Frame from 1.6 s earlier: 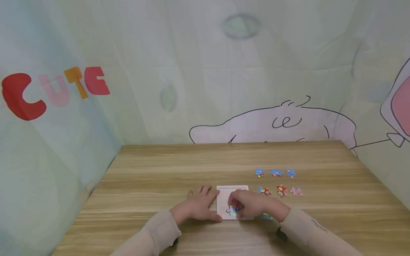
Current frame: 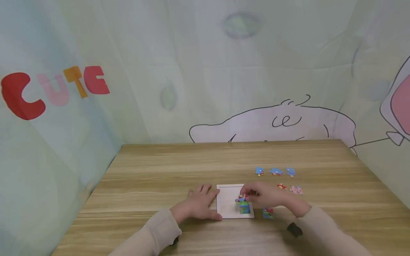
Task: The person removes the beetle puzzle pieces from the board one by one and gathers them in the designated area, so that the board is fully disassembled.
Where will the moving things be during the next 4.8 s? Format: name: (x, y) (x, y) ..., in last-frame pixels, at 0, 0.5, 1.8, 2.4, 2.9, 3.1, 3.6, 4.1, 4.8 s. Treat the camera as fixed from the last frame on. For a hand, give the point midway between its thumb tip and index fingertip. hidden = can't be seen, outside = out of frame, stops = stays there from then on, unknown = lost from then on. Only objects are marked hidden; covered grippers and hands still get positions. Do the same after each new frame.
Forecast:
green, blue and red puzzle edge piece: (242, 200) (262, 200) (289, 213) stops
right hand: (235, 197) (256, 197) (281, 210) (280, 210) (278, 207) (275, 202) (259, 195) (243, 197) (234, 206)

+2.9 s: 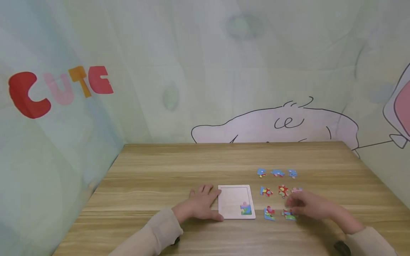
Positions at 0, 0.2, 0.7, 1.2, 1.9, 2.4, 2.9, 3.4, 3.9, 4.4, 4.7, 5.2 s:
pink, blue and green puzzle corner piece: (246, 209) (246, 209) (246, 209) (246, 209) (246, 209) (246, 209) (246, 209) (246, 208) (246, 208) (262, 205) (277, 206) (299, 207)
right hand: (279, 208) (277, 203) (261, 196) (245, 197) (236, 206) (235, 210) (235, 210) (236, 208) (237, 204) (251, 200) (267, 200) (287, 202)

